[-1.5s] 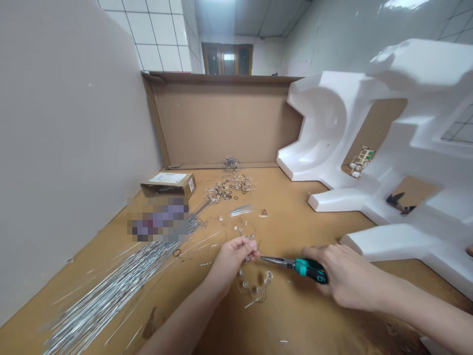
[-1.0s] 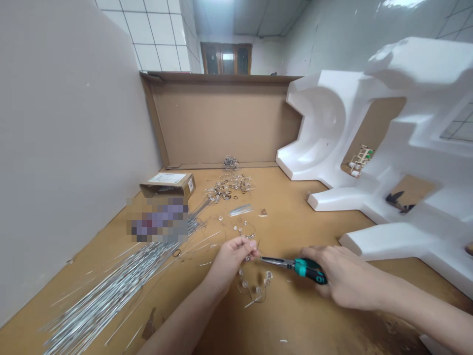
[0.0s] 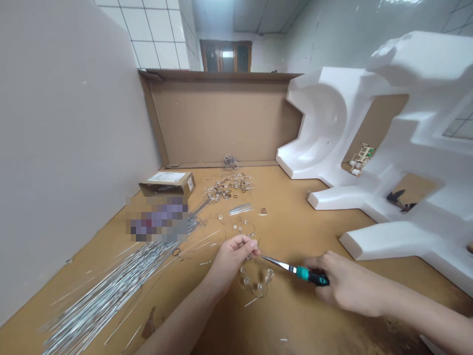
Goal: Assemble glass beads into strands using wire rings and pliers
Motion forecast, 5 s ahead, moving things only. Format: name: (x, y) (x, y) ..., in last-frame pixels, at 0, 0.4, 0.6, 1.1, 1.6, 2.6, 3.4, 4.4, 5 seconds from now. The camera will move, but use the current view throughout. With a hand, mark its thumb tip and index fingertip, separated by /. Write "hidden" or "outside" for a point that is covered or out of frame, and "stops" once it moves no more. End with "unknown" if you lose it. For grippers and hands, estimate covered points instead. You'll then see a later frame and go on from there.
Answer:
green-handled needle-nose pliers: (300, 272) (309, 276) (312, 281) (298, 279) (309, 263) (291, 255) (304, 255) (300, 255) (291, 261)
strand of glass beads and wire rings: (256, 279) (257, 281) (256, 282) (260, 293) (261, 292) (266, 280) (269, 274) (269, 279) (268, 281)
left hand: (258, 240)/(258, 251) (257, 243)/(256, 249) (261, 249)/(259, 255) (266, 257)/(266, 262) (268, 258)/(265, 261) (267, 253)/(267, 265) (263, 249)/(264, 262) (270, 256)/(271, 269) (270, 258)/(271, 267)
right hand: (328, 290)/(324, 288) (335, 292)/(323, 292) (337, 299)/(315, 290) (318, 288)/(312, 285) (316, 287)/(299, 273) (288, 277)/(284, 269) (301, 271)/(295, 259) (299, 278)/(290, 265) (296, 283)/(290, 277)

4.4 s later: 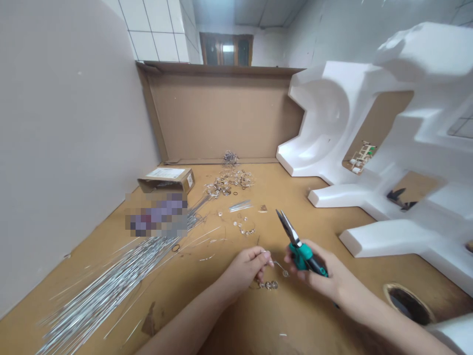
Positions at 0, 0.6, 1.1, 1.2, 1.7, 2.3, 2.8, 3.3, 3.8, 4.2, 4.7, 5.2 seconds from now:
green-handled needle-nose pliers: (301, 251) (292, 258) (296, 252) (306, 258) (306, 273) (303, 272) (303, 273) (309, 270) (310, 251) (303, 244) (317, 238) (317, 238)
strand of glass beads and wire rings: (270, 275) (268, 277) (270, 276) (268, 273) (269, 277) (268, 277) (267, 277) (270, 271) (267, 266) (269, 263) (256, 247) (254, 255)
left hand: (270, 252)/(271, 266) (270, 254)/(271, 263) (269, 254)/(267, 265) (267, 251)/(264, 263) (268, 251)/(266, 263) (266, 248)/(265, 260) (267, 248)/(265, 260) (269, 253)/(271, 256) (263, 244)/(265, 251) (264, 242)/(268, 248) (249, 235)/(249, 236) (249, 245)/(253, 244)
right hand: (300, 275)/(291, 261) (297, 280)/(291, 273) (300, 272)/(293, 266) (311, 277)/(299, 261) (320, 287)/(308, 269) (318, 284)/(307, 272) (321, 282)/(310, 274) (327, 280)/(314, 272) (314, 261)/(309, 251) (301, 250)/(300, 238) (264, 230)/(262, 245) (262, 242)/(267, 260)

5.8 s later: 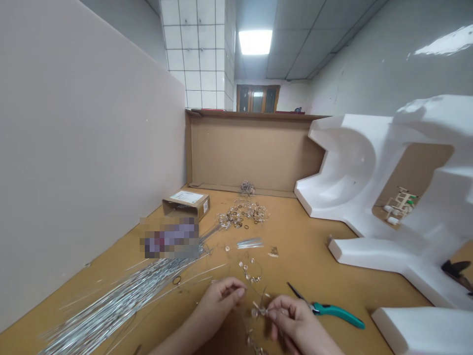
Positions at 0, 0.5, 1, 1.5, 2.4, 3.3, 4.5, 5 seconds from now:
green-handled needle-nose pliers: (319, 310) (319, 310) (319, 310) (319, 310) (319, 310) (319, 310) (319, 319) (347, 322)
strand of glass beads and wire rings: (257, 323) (255, 337) stops
short silver wire piece: hidden hidden hidden hidden (290, 280) (290, 282) (280, 288) (278, 277)
left hand: (245, 292)/(246, 296) (254, 245)/(252, 239) unknown
right hand: (266, 308)/(268, 318) (275, 298)/(270, 302) (289, 281)/(284, 288) (293, 285)/(281, 275) (293, 281)/(290, 285) (296, 289)/(294, 291) (333, 352)/(321, 318) (368, 352)/(351, 328)

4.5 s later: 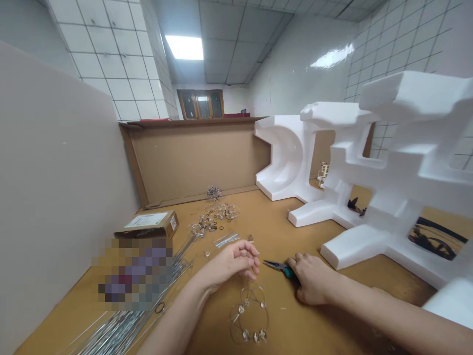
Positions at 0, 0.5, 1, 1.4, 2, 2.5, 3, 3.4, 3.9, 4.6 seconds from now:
green-handled needle-nose pliers: (290, 271) (302, 261) (302, 257) (300, 258) (298, 260) (308, 256) (303, 247) (294, 259) (291, 259) (296, 271)
short silver wire piece: (256, 259) (253, 252) (255, 265) (257, 271) (259, 272) (256, 252) (250, 244) (255, 268) (255, 271) (249, 245)
left hand: (258, 262)/(257, 257) (251, 246)/(251, 256) (257, 257)/(254, 266) (259, 261)/(255, 269) (260, 262)/(256, 270) (262, 257)/(258, 264) (257, 251)/(250, 263) (258, 255)/(251, 265) (260, 257)/(252, 268) (252, 254)/(246, 267)
right hand: (302, 288)/(292, 271) (318, 273)/(307, 264) (310, 253)/(302, 247) (308, 252)/(299, 246) (309, 254)/(298, 252) (331, 266)/(326, 265) (316, 252)/(301, 240) (306, 252)/(292, 247) (304, 254)/(290, 250) (319, 282)/(308, 279)

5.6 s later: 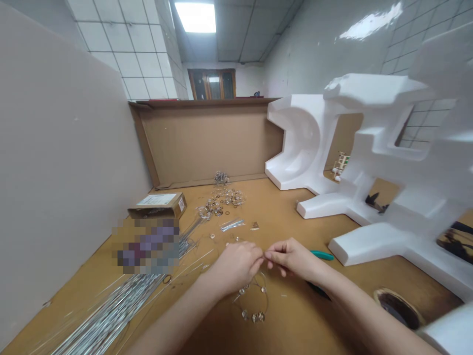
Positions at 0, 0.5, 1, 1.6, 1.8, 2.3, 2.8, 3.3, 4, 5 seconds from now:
strand of glass beads and wire rings: (251, 300) (253, 306) (253, 295) (252, 294) (253, 294) (255, 297) (253, 297) (248, 294) (252, 284) (252, 298)
short silver wire piece: (265, 257) (270, 250) (267, 254) (263, 265) (261, 268) (261, 270) (259, 262) (245, 265) (245, 260) hidden
left hand: (263, 259)/(260, 267) (263, 293)/(264, 283) (256, 275)/(259, 277) (256, 261)/(255, 269) (256, 261)/(257, 269) (259, 269)/(261, 269) (257, 266)/(260, 267) (237, 254)/(235, 257) (239, 262)/(241, 261) (245, 278)/(252, 285)
right hand: (264, 253)/(270, 268) (271, 245)/(273, 255) (268, 250)/(268, 259) (266, 262)/(266, 271) (267, 266)/(266, 275) (268, 269)/(268, 280) (263, 260)/(263, 270) (256, 280)/(253, 286) (258, 266)/(257, 268) (257, 277)/(253, 268)

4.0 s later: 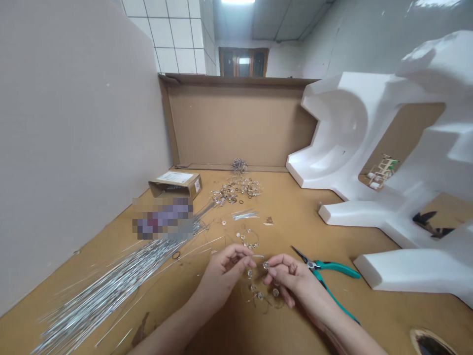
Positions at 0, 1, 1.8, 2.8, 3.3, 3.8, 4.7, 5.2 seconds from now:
strand of glass beads and wire rings: (263, 285) (260, 299) (258, 300) (259, 305) (263, 301) (263, 303) (263, 301) (259, 302)
short silver wire piece: (258, 256) hidden (258, 274) (260, 278) (257, 270) (256, 269) (257, 266) (253, 261)
left hand: (250, 257)/(253, 256) (255, 275)/(260, 283) (259, 265)/(255, 269) (261, 268)/(256, 273) (253, 266)/(255, 277) (256, 270)/(255, 274) (257, 269)/(254, 272) (252, 259)/(251, 267)
right hand: (271, 266)/(269, 267) (268, 277)/(263, 266) (266, 278)/(263, 279) (265, 280)/(263, 284) (267, 275)/(265, 280) (267, 275)/(261, 280) (267, 275)/(265, 284) (267, 281)/(259, 283)

